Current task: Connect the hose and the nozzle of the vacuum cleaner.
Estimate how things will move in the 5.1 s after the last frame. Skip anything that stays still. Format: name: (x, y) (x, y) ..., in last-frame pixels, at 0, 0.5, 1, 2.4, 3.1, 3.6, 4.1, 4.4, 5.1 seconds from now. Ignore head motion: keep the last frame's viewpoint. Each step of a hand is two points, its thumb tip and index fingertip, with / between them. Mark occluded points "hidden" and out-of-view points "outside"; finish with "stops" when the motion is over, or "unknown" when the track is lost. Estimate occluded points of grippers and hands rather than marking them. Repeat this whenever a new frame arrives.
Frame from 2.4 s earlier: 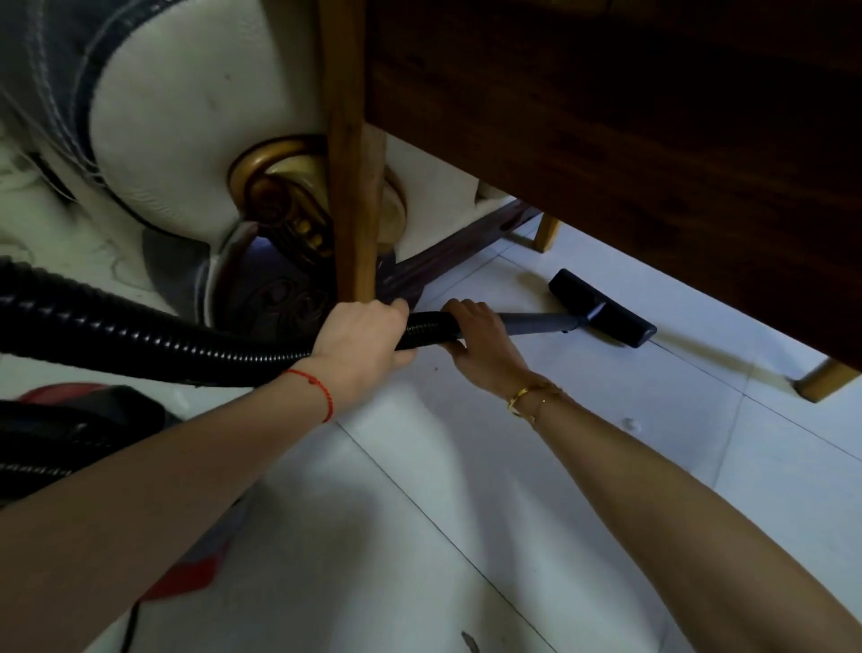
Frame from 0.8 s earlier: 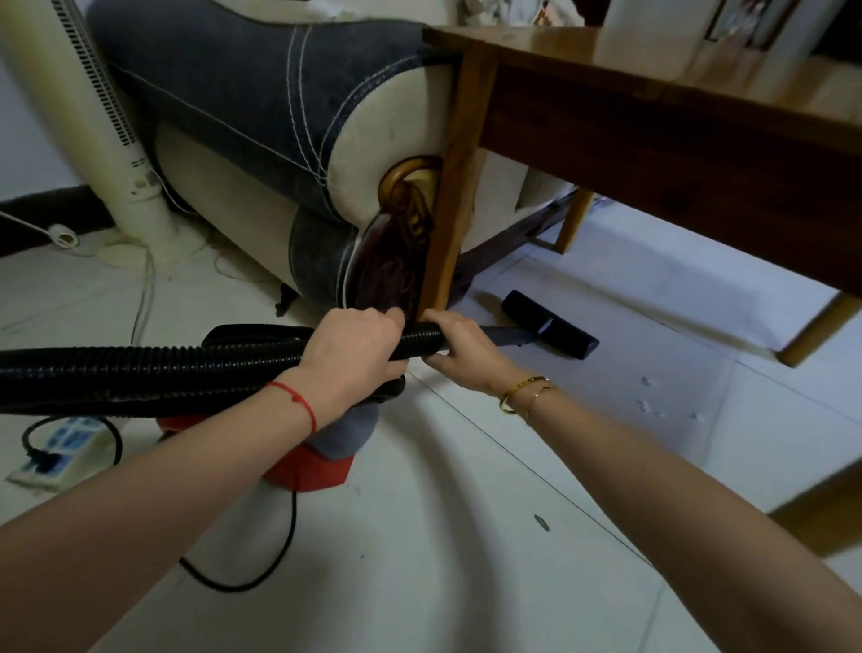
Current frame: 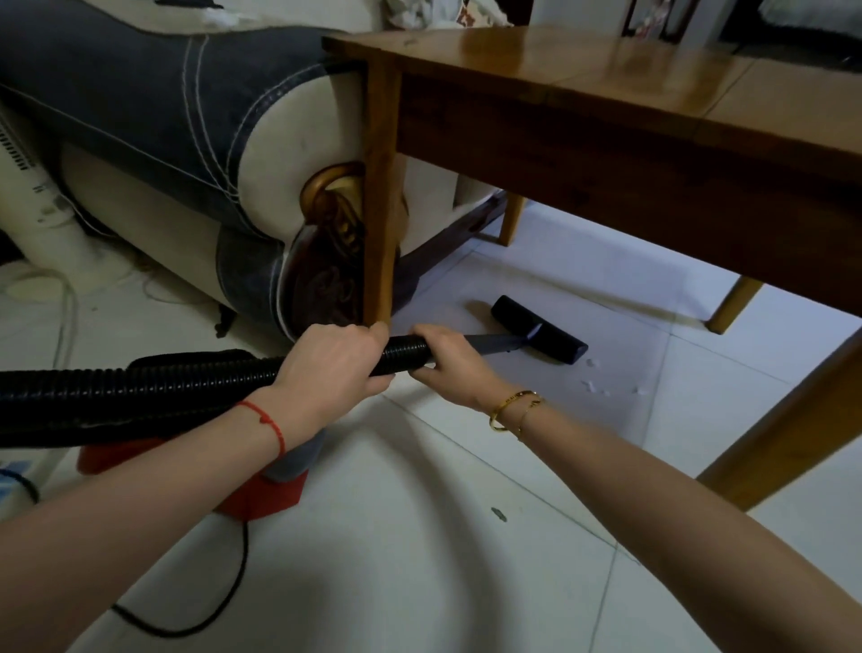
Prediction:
black vacuum hose with floor nozzle: (404, 353) (474, 339) (465, 336) (365, 373) (414, 302) (425, 297) (392, 328) (358, 354) (391, 350)
left hand: (398, 360)/(381, 335) (468, 344)/(454, 328) (460, 342)/(445, 325) (355, 385)/(340, 361) (408, 309)/(393, 293) (421, 305)/(408, 290) (389, 337)/(371, 318) (357, 363)/(338, 341) (384, 362)/(367, 341)
right hand: (410, 364)/(410, 354) (478, 347)/(481, 340) (469, 343)/(472, 337) (372, 380)/(370, 368) (418, 311)/(415, 293) (426, 306)/(427, 288) (394, 342)/(399, 327) (355, 368)/(363, 351) (382, 364)/(392, 349)

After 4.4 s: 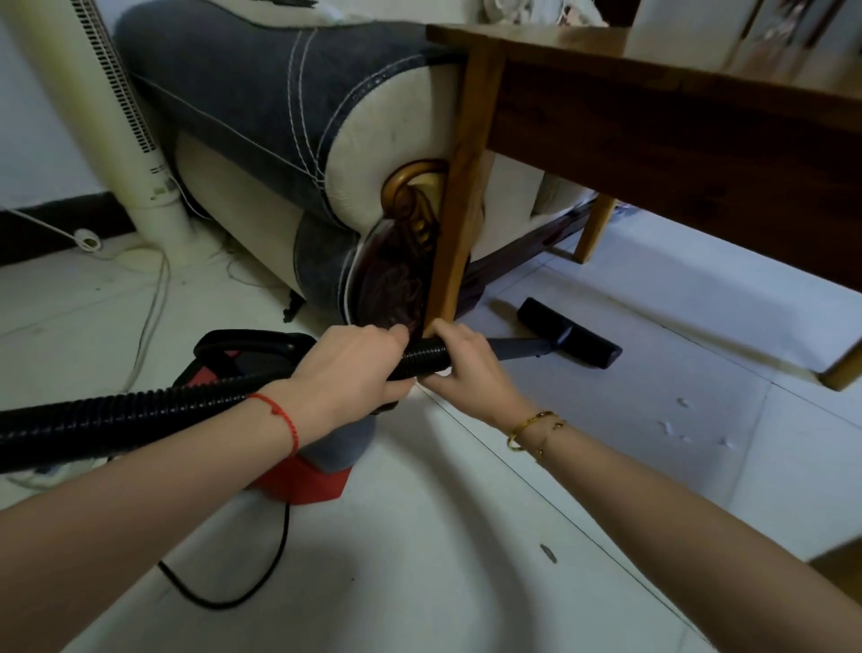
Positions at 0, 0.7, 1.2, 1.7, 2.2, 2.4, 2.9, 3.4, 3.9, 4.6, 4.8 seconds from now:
black vacuum hose with floor nozzle: (423, 355) (457, 357) (554, 339) (570, 331) (521, 343) (483, 347) (415, 374) (429, 376) (473, 326) (483, 310) (474, 321)
left hand: (422, 365)/(405, 339) (450, 368)/(435, 343) (547, 345)/(536, 325) (565, 337)/(552, 316) (517, 352)/(503, 329) (480, 359)/(466, 332) (408, 386)/(390, 356) (423, 385)/(409, 359) (470, 332)/(456, 310) (483, 320)/(468, 301) (475, 330)/(457, 312)
right hand: (417, 370)/(427, 353) (445, 370)/(458, 355) (546, 355)/(555, 337) (564, 338)/(574, 325) (516, 357)/(525, 343) (480, 360)/(489, 346) (407, 388)/(413, 367) (416, 391)/(423, 372) (467, 338)/(469, 314) (478, 322)/(479, 304) (469, 332)/(470, 313)

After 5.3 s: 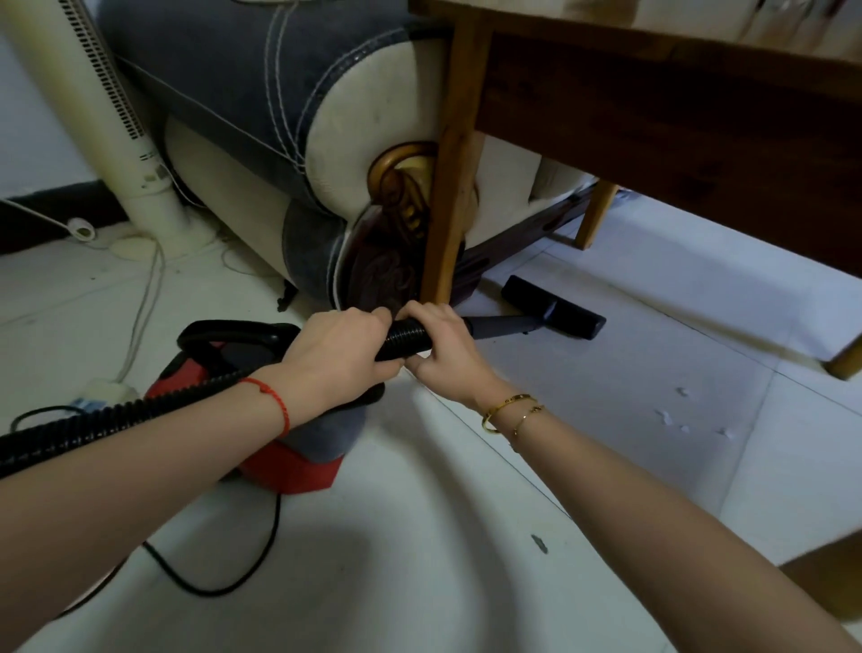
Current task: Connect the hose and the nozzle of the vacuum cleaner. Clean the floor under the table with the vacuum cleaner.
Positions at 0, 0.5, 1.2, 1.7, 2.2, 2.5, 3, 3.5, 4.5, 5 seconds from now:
black vacuum hose with floor nozzle: (407, 337) (341, 368) (456, 348) (563, 336) (581, 334) (539, 337) (450, 350) (360, 384) (373, 317) (462, 265)
left hand: (405, 347)/(385, 326) (340, 384)/(316, 352) (453, 360)/(438, 332) (558, 345)/(544, 322) (575, 340)/(561, 318) (536, 346)/(519, 323) (449, 362)/(430, 333) (357, 395)/(340, 364) (359, 286)/(328, 258) (436, 225)/(402, 225)
right hand: (404, 354)/(399, 330) (338, 387)/(340, 359) (450, 362)/(453, 344) (551, 350)/(558, 333) (571, 342)/(578, 330) (531, 350)/(536, 333) (440, 366)/(446, 347) (349, 397)/(358, 377) (345, 390)/(345, 330) (470, 340)/(448, 290)

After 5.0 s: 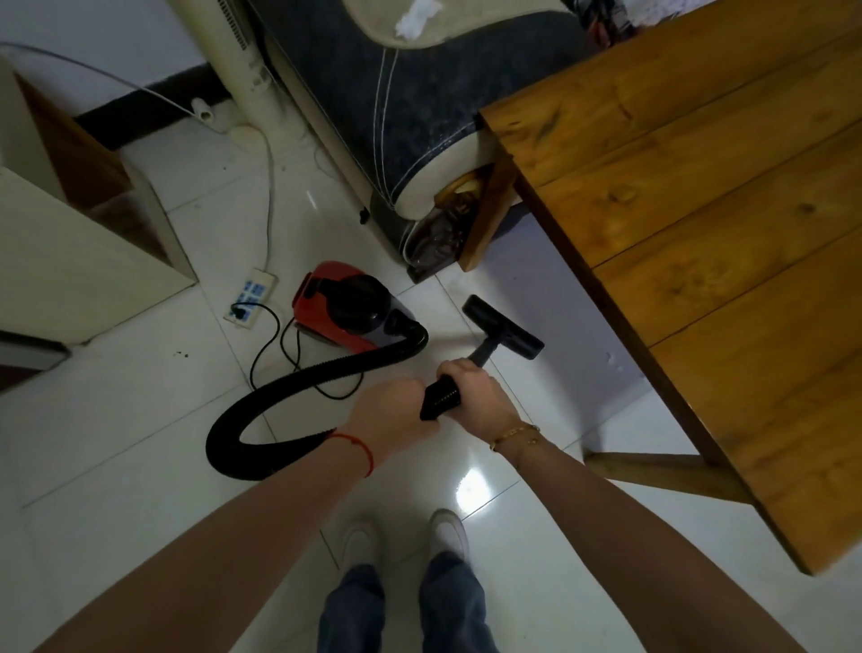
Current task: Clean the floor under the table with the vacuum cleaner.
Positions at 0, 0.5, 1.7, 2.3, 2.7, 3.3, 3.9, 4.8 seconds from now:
black vacuum hose with floor nozzle: (439, 396) (450, 378) (494, 517) (538, 446) (489, 516) outside outside outside
red and gray vacuum canister: (350, 308) (350, 308) (350, 308) (350, 308) (350, 308) (356, 339) (384, 371) (465, 414)
left hand: (428, 407)/(420, 404) (439, 390)/(432, 387) (479, 532)/(472, 508) (534, 458)/(520, 442) (486, 531)/(472, 513) outside outside outside
right hand: (440, 407)/(439, 385) (449, 391)/(445, 369) (486, 521)/(494, 503) (528, 455)/(533, 432) (481, 522)/(488, 500) outside outside outside

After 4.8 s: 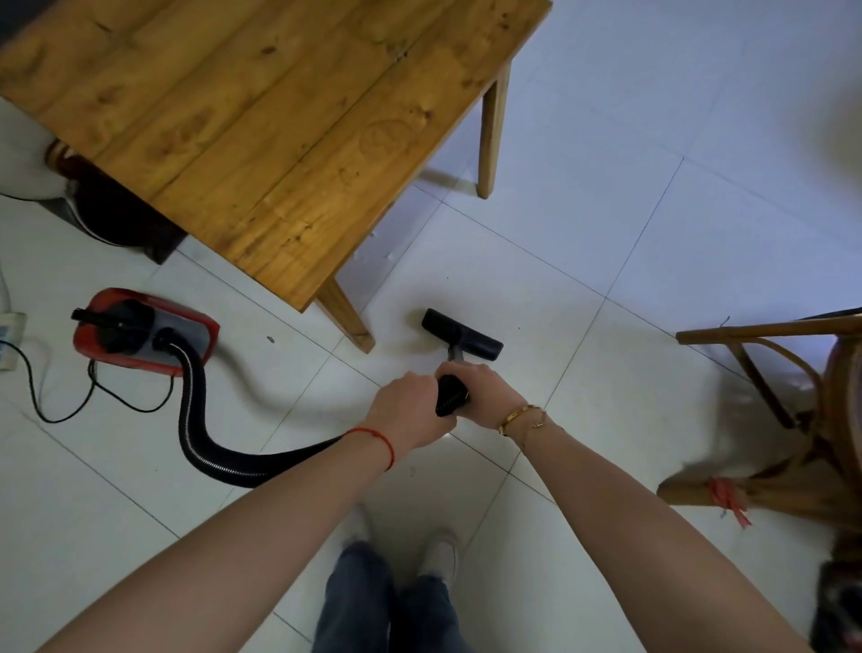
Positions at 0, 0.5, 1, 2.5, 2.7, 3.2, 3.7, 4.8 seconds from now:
black vacuum hose with floor nozzle: (450, 394) (441, 320) (450, 264) (479, 363) (472, 338) (456, 296) (429, 274) (414, 289)
red and gray vacuum canister: (143, 331) (146, 316) (163, 339) stops
left hand: (447, 407)/(433, 407) (437, 323)/(423, 327) (447, 267)/(433, 266) (488, 372)/(469, 376) (479, 347)/(461, 350) (459, 305)/(447, 309) (431, 285)/(424, 286) (417, 299)/(407, 299)
right hand: (450, 404)/(442, 388) (440, 332)/(435, 318) (448, 278)/(444, 264) (478, 366)/(467, 358) (468, 339)/(464, 334) (453, 297)/(449, 291) (428, 276)/(420, 268) (410, 288)/(412, 277)

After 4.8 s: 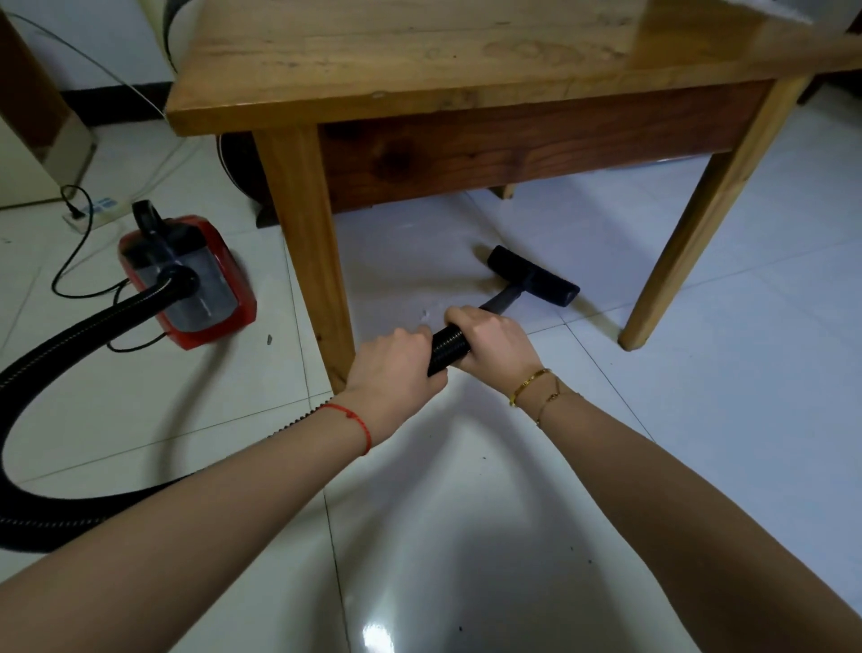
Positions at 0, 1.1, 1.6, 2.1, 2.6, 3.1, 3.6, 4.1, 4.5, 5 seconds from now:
black vacuum hose with floor nozzle: (447, 346) (438, 334) (391, 387) (454, 353) (511, 340) (483, 366) (454, 391) (495, 344) (499, 297) (469, 293)
left hand: (440, 356)/(424, 347) (435, 345)/(418, 335) (381, 400)/(367, 392) (444, 362)/(432, 351) (499, 345)/(489, 334) (475, 372)/(461, 356) (448, 398)/(430, 380) (484, 351)/(471, 339) (488, 303)/(478, 293) (459, 302)/(449, 292)
right hand: (444, 346)/(458, 332) (437, 334)/(439, 322) (394, 388)/(411, 375) (463, 350)/(463, 338) (509, 341)/(513, 321) (483, 369)/(491, 355) (459, 405)/(473, 385) (497, 344)/(502, 325) (501, 303)/(500, 282) (468, 301)/(469, 286)

